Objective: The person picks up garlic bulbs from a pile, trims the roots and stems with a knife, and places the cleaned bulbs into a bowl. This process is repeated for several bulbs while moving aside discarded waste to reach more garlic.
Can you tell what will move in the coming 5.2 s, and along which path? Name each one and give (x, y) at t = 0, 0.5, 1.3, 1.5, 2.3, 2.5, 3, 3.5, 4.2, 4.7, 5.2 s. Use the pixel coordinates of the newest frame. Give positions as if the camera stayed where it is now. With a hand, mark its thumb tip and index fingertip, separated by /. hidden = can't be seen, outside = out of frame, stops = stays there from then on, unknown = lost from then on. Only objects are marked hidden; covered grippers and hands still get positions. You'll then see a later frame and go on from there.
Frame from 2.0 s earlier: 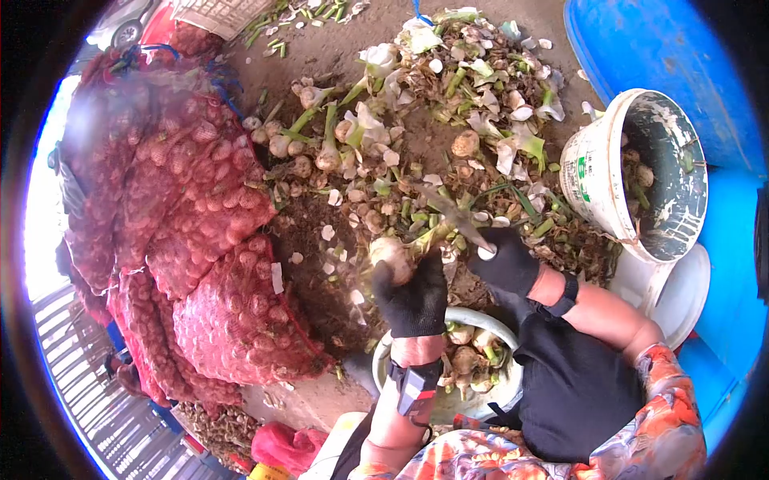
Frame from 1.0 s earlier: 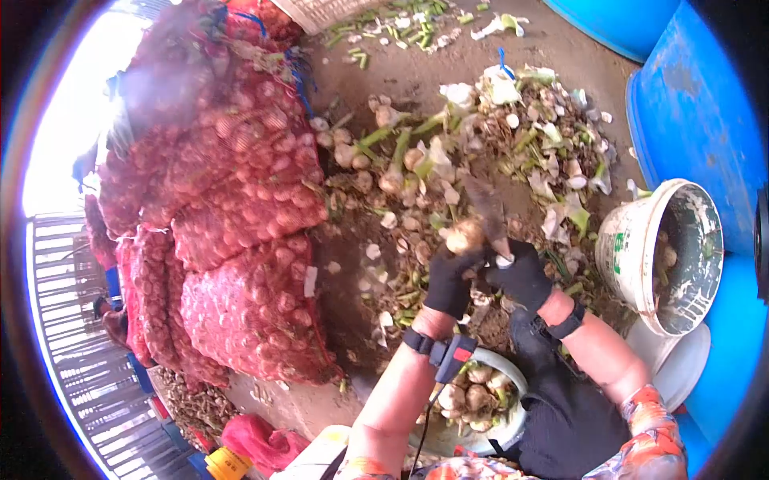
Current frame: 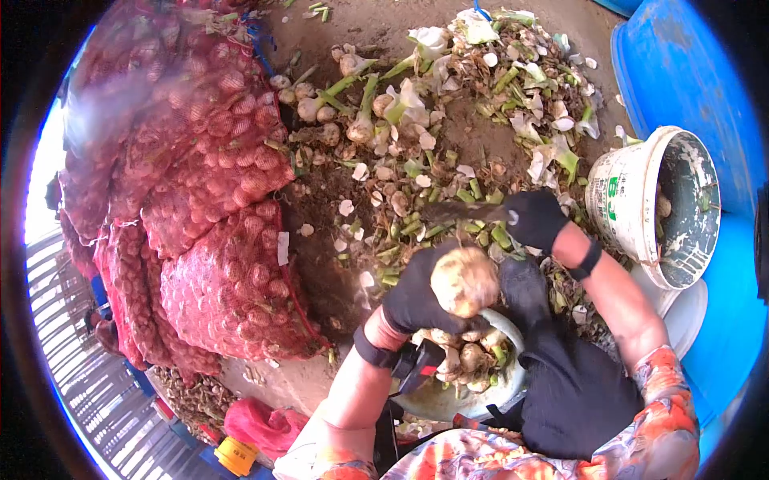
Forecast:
cleaver knife: (463, 212) (450, 297) (509, 163) (481, 172) (462, 199) (477, 186) (466, 172) hidden outside (279, 334) (302, 334)
garlic bulb: (464, 281) (450, 253) (421, 227) (413, 249) hidden hidden hidden hidden hidden hidden hidden
garlic bulb: (330, 133) (330, 133) (330, 133) (330, 133) (322, 113) (305, 144) (316, 246) (199, 479) outside (239, 349) (298, 298)
left hand: (473, 328)/(477, 256) (472, 289)/(454, 233) (432, 247)/(425, 201) (425, 252)/(419, 226) (333, 132)/(332, 115) (335, 149)/(331, 136) (328, 267)/(314, 240) outside outside (245, 375)/(229, 355) (305, 321)/(288, 297)
right hand: (507, 219)/(506, 212) (501, 278)/(500, 264) (490, 235)/(491, 215) (490, 224)/(496, 213) (485, 245)/(488, 236) (493, 235)/(493, 220) (474, 235)/(475, 202) unknown

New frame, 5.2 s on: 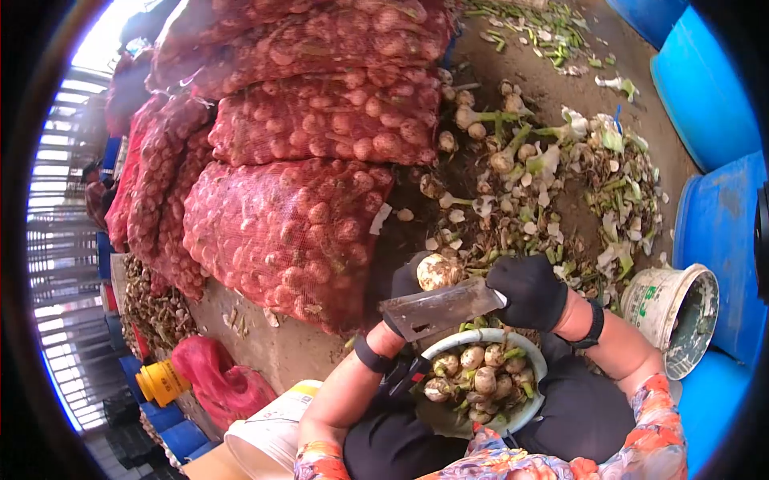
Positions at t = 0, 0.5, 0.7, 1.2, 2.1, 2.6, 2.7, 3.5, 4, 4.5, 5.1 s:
cleaver knife: (442, 307) (479, 246) (500, 226) (514, 215) (520, 229) (507, 247) (507, 254) (551, 230) (539, 247) (521, 215) (509, 235)
garlic bulb: (439, 272) (471, 294) (462, 241) (481, 270) hidden hidden hidden hidden hidden hidden hidden
garlic bulb: (431, 186) (431, 186) (431, 186) (431, 186) (439, 178) (517, 218) (513, 226) (519, 255) (526, 290) (476, 268) (474, 352)
left hand: (462, 295)/(448, 267) (474, 332)/(477, 302) (455, 277)/(466, 262) (469, 279)/(467, 271) (450, 193)/(445, 182) (519, 237)/(513, 209) (519, 250)/(512, 223) (539, 293)/(528, 245) (533, 326)/(540, 301) (479, 280)/(488, 260) (485, 363)/(496, 350)
right hand: (496, 305)/(496, 290) (511, 262)/(511, 252) (495, 282)/(504, 269) (516, 272)/(522, 258) (534, 270)/(540, 267) (549, 261)/(552, 252) (549, 266)/(552, 256) (550, 271)/(557, 265) (553, 270)/(559, 263) (511, 283)/(509, 265) (514, 307)/(512, 289)

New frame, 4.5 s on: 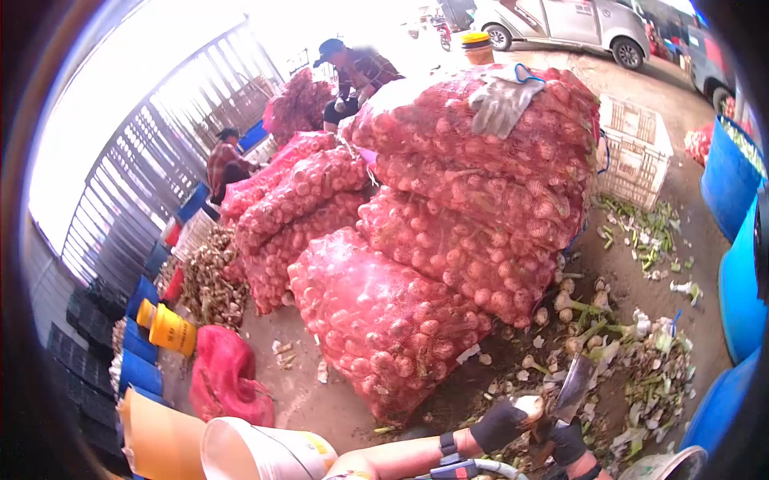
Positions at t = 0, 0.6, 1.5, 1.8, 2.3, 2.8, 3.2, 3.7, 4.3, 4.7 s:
cleaver knife: (573, 384) (560, 394) (542, 409) (529, 432) (600, 361) (578, 343) (578, 411) (609, 346) (413, 338) (394, 310)
garlic bulb: (529, 409) (493, 466) (499, 434) (497, 416) hidden hidden hidden hidden hidden hidden
garlic peel and stem scraps: hidden hidden (601, 355) (601, 355) (601, 355) (598, 357) (582, 431) (594, 412) stops
left hand: (529, 416)/(540, 406) (505, 472)/(517, 466) (509, 439)/(508, 439) (503, 418)/(503, 420) (513, 442)/(518, 441) (504, 424)/(508, 423) (494, 410)/(495, 399) (549, 436)/(554, 412) (433, 356)/(438, 354) (403, 328)/(400, 324)
right hand: (546, 428)/(549, 416) (541, 444)/(545, 432) (536, 444)/(542, 442) (536, 461)/(543, 456) (593, 377)/(607, 368) (571, 373)/(582, 369) (581, 439)/(592, 432) (629, 378)/(641, 360) (541, 336)/(547, 330) (579, 279)/(583, 258)

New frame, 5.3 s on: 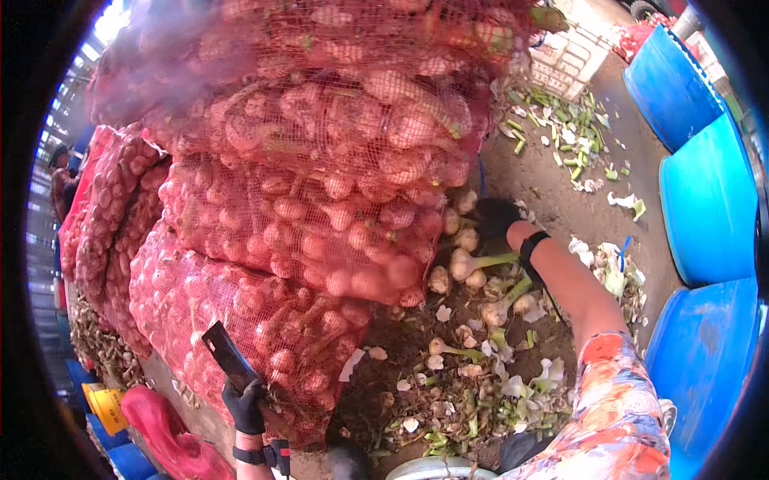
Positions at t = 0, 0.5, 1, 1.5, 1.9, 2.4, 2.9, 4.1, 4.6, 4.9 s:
cleaver knife: (231, 358) (230, 358) (233, 359) (232, 360) (128, 466) hidden outside (491, 426) outside outside
bunch of garlic bulbs with stalks: (464, 240) (436, 324) (394, 364) (394, 364) (394, 364) hidden hidden hidden hidden hidden
cluster of garlic bulbs: (530, 241) (530, 241) (527, 239) (480, 316) outside hidden hidden hidden hidden hidden
left hand: (255, 383)/(249, 375) (252, 380)/(246, 374) (255, 381)/(249, 373) (259, 387)/(257, 381) outside/(160, 479) unknown
right hand: (482, 232)/(479, 209) (460, 336)/(459, 311) (515, 249)/(531, 212) (467, 340)/(487, 306) outside/(447, 457) unknown

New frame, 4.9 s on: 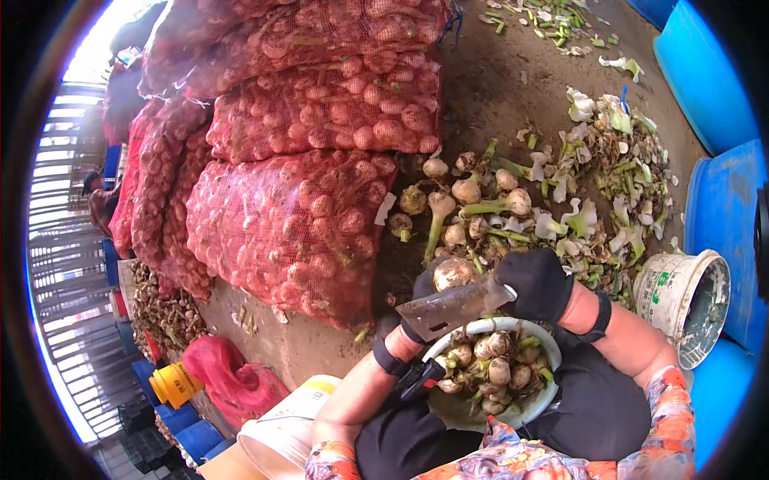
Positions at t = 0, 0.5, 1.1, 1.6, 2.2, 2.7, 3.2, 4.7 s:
cleaver knife: (454, 306) (503, 241) (514, 232) (466, 297) (501, 246) (454, 288) (485, 253) (502, 241)
garlic bulb: (454, 275) (461, 275) (465, 302) (459, 332) hidden hidden hidden hidden
garlic bulb: (400, 223) (400, 223) (400, 223) (400, 223) (406, 224) (460, 257) (480, 309) hidden
left hand: (479, 306)/(464, 262) (460, 290)/(474, 267) (479, 306)/(480, 293) (470, 355)/(480, 319) (417, 236)/(411, 226) (472, 282)/(462, 244) (487, 335)/(496, 305) (416, 192)/(422, 192)
right hand: (502, 299)/(505, 285) (504, 288)/(508, 277) (519, 290)/(520, 271) (513, 316)/(513, 306) (521, 284)/(525, 274) (506, 289)/(507, 274) (524, 268)/(522, 258) (515, 284)/(515, 261)

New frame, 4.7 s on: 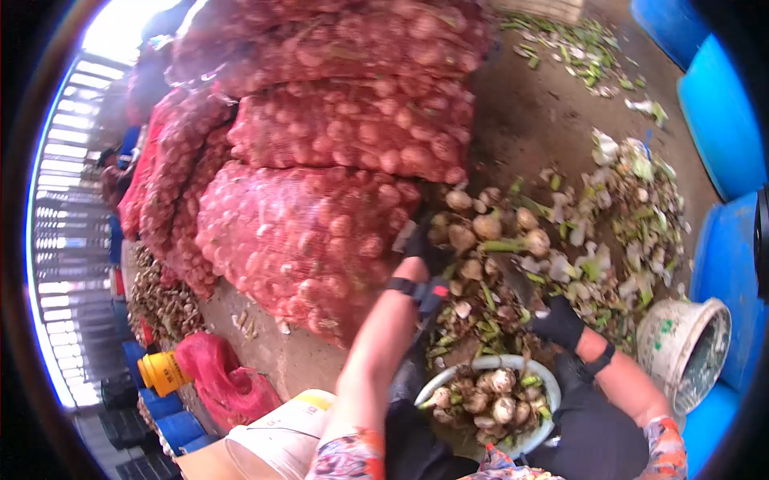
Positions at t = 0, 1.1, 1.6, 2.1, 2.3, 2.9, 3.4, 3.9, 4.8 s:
cleaver knife: (519, 282) (491, 342) (539, 270) (550, 270) (555, 267) (538, 267) (540, 264) (510, 311) (529, 283)
garlic bulb: (437, 228) (493, 320) (492, 299) (499, 360) (493, 346) hidden hidden hidden hidden
garlic bulb with long stalk: (461, 238) (461, 238) (461, 238) (461, 238) (461, 238) (463, 239) (470, 247) (470, 288) (505, 360)
left hand: (439, 224)/(444, 224) (504, 351)/(513, 325) (468, 310)/(500, 279) (507, 345)/(510, 344) (503, 336)/(505, 337) (469, 249)/(451, 222) (477, 259)/(464, 230) (483, 318)/(478, 271) (511, 387)/(522, 348)
right hand: (527, 325)/(529, 302) (534, 339)/(534, 328) (525, 332)/(529, 318) (547, 326)/(545, 304) (551, 311)/(557, 303) (543, 308)/(549, 297) (541, 308)/(547, 302) (527, 333)/(536, 322) (555, 303)/(558, 300)

